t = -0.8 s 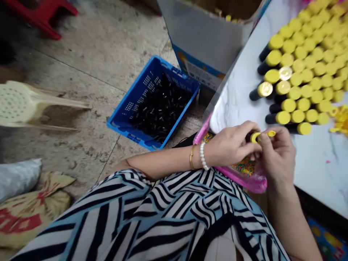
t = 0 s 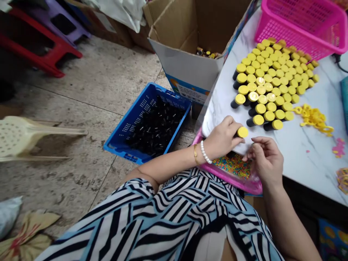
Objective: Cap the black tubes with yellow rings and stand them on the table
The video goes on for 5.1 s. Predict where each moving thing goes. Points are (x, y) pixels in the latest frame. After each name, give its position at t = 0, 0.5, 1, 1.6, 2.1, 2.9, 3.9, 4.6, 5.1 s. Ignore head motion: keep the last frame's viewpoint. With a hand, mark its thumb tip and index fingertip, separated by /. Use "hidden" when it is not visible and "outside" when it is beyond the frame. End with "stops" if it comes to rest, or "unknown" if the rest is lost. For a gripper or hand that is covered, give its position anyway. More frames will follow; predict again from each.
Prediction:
black tube: (237, 133) (242, 119) stops
yellow ring cap: (243, 132) (249, 114) stops
black tube: hidden hidden hidden (230, 165) (223, 166) (246, 137) stops
yellow ring cap: hidden hidden hidden hidden hidden hidden (286, 141) (297, 141) (256, 158)
left hand: (242, 137)/(243, 127) (241, 126)/(238, 120) (227, 158)/(231, 153) (227, 166)/(227, 166) (220, 165)/(226, 165) (242, 142)/(246, 131) (247, 146)/(249, 131) (245, 143)/(247, 132) (245, 142)/(247, 131)
right hand: (252, 146)/(252, 141) (253, 173)/(253, 169) (250, 160)/(250, 157) (251, 164)/(251, 159) (252, 166)/(253, 161) (309, 123)/(313, 128) (286, 144)/(290, 142) (288, 150)/(293, 145) unknown

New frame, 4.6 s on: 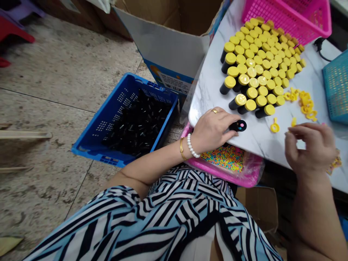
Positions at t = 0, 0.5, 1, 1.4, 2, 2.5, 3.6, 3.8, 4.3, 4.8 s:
black tube: (238, 126) (239, 125) (239, 127) (235, 128) (234, 129) (234, 131) (219, 103) (223, 100) stops
yellow ring cap: (294, 123) (250, 147) (250, 139) (241, 130) (240, 127) (241, 129) (225, 95) (229, 93) stops
yellow ring cap: (275, 128) (275, 128) (275, 128) (275, 128) (275, 128) (275, 128) (275, 128) (275, 128) (275, 128) (269, 136)
left hand: (237, 132)/(239, 120) (238, 130)/(240, 119) (242, 134)/(241, 121) (241, 132)/(240, 122) (242, 133)/(239, 131) (242, 129)/(247, 124) (223, 109)/(218, 92) (225, 110)/(216, 96) (228, 106)/(221, 98) (204, 143)/(205, 135)

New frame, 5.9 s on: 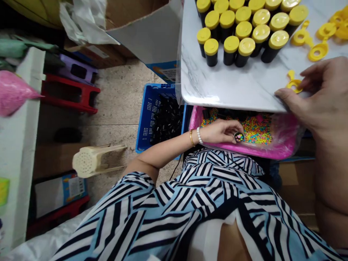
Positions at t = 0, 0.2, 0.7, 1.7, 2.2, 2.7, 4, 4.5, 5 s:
black tube: (238, 137) (247, 132) (245, 93) (241, 93) (244, 94) (233, 86) (223, 67) stops
yellow ring cap: (294, 85) (299, 84) (294, 90) (248, 88) (251, 89) (237, 76) (225, 54) stops
black tube: hidden hidden hidden hidden hidden hidden (234, 129) (237, 129) (256, 106)
yellow ring cap: (318, 51) (318, 51) (318, 51) (318, 51) (318, 51) (318, 51) (308, 57) (318, 56) (333, 80)
left hand: (235, 143)/(243, 135) (243, 135)/(256, 127) (251, 101)/(253, 82) (254, 83)/(246, 92) (255, 98)/(252, 85) (241, 82)/(240, 67) (232, 129)/(236, 126) (232, 132)/(241, 127) (248, 112)/(258, 100)
right hand: (280, 92)/(303, 74) (293, 90)/(302, 77) (298, 92)/(303, 87) (250, 81)/(263, 82) (270, 70)/(265, 84) (270, 70)/(277, 78) (291, 62)/(311, 55) (299, 60)/(317, 48) (330, 68)/(333, 73)

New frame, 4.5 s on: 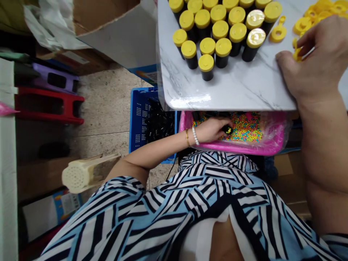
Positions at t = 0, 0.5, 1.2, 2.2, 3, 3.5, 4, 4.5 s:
black tube: (228, 130) (239, 110) (233, 92) (234, 93) (234, 69) (231, 65) stops
yellow ring cap: (297, 52) (307, 77) (238, 86) (239, 87) (236, 54) stops
yellow ring cap: (278, 33) (278, 33) (278, 33) (278, 33) (278, 33) (277, 32) (277, 83) (276, 75)
left hand: (223, 133)/(232, 127) (233, 115)/(241, 102) (241, 96)/(241, 89) (251, 96)/(245, 84) (221, 84)/(212, 81) (235, 107)/(224, 109) (224, 118)/(229, 113) (221, 128)/(224, 120)
right hand: (281, 57)/(296, 44) (307, 67)/(312, 70) (242, 83)/(253, 82) (257, 77)/(256, 80) (226, 74)/(245, 65) (271, 49)/(276, 38) (267, 96)/(283, 76) (270, 83)/(281, 67)

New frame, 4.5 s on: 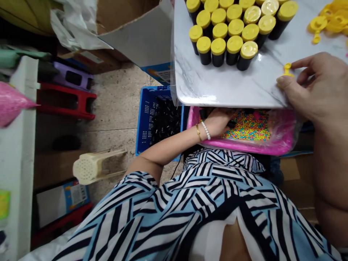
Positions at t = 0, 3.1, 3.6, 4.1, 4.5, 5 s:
black tube: hidden (222, 127) (240, 111) (234, 84) (229, 86) (224, 86)
yellow ring cap: (287, 73) hidden (276, 87) (270, 92) (235, 80) (228, 79)
left hand: (228, 125)/(231, 118) (226, 131)/(226, 128) (241, 114)/(249, 106) (235, 78)/(245, 75) (234, 92)/(245, 78) (238, 76)/(245, 84)

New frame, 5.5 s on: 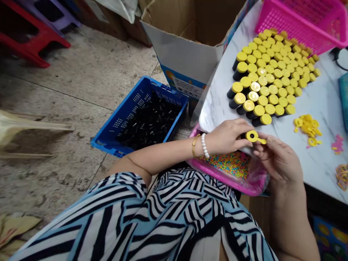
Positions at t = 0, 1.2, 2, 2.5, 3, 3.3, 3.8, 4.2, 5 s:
black tube: (245, 136) (264, 135) (273, 122) stops
yellow ring cap: (252, 136) (272, 131) (282, 119) stops
black tube: hidden hidden (222, 154) (218, 159) (235, 174) (252, 143) (249, 135) (249, 134) (242, 137)
yellow ring cap: hidden hidden (290, 126) (288, 131) (286, 138) (274, 155) (266, 150) (260, 150) (249, 136)
left hand: (252, 143)/(254, 137) (249, 151)/(254, 138) (221, 155)/(220, 152) (217, 164)/(218, 164) (234, 179)/(241, 173) (253, 150)/(258, 145) (247, 141)/(253, 130) (250, 141)/(251, 133) (250, 140)/(252, 131)
right hand: (266, 137)/(257, 135) (260, 133)/(266, 131) (286, 132)/(293, 131) unknown

